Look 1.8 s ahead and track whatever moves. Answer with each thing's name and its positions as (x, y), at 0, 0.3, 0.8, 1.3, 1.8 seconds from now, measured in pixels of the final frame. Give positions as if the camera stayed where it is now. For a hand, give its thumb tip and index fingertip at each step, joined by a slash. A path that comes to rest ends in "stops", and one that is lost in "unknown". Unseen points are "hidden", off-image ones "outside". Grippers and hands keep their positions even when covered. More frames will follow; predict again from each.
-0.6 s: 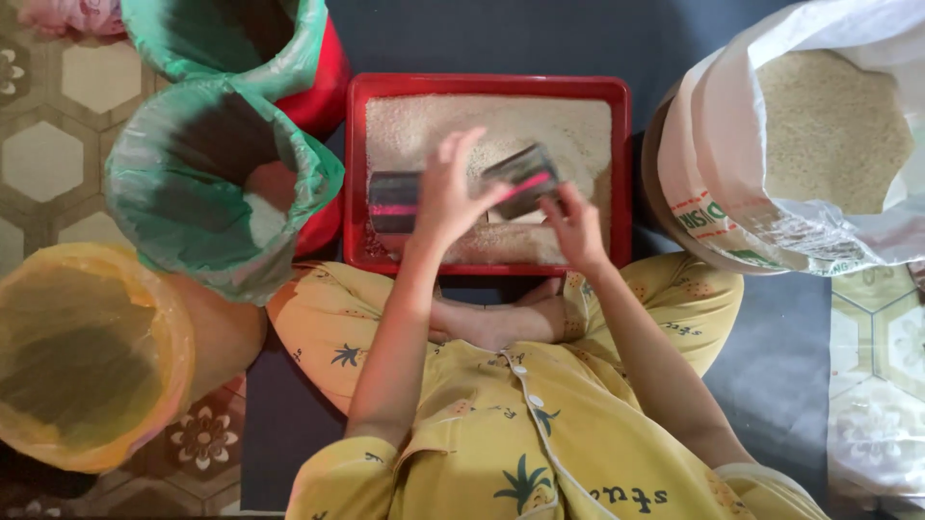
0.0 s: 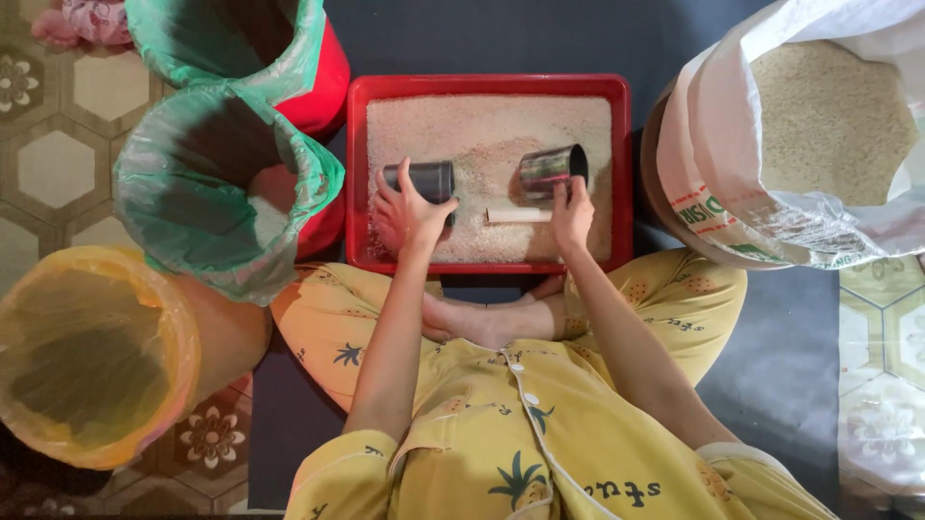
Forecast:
large gray metal cup: (419, 185) (451, 170) (460, 171) (427, 160) (480, 125)
small shiny metal can: (552, 170) (537, 176) (528, 156) (495, 177) (511, 177)
left hand: (459, 202)/(407, 159) (493, 182)/(444, 139) (483, 169)/(428, 139) (456, 176)/(391, 127) (495, 179)/(487, 111)
right hand: (558, 183)/(561, 187) (550, 185)/(549, 191) (552, 166)/(546, 171) (501, 208)/(495, 205) (523, 215)/(512, 200)

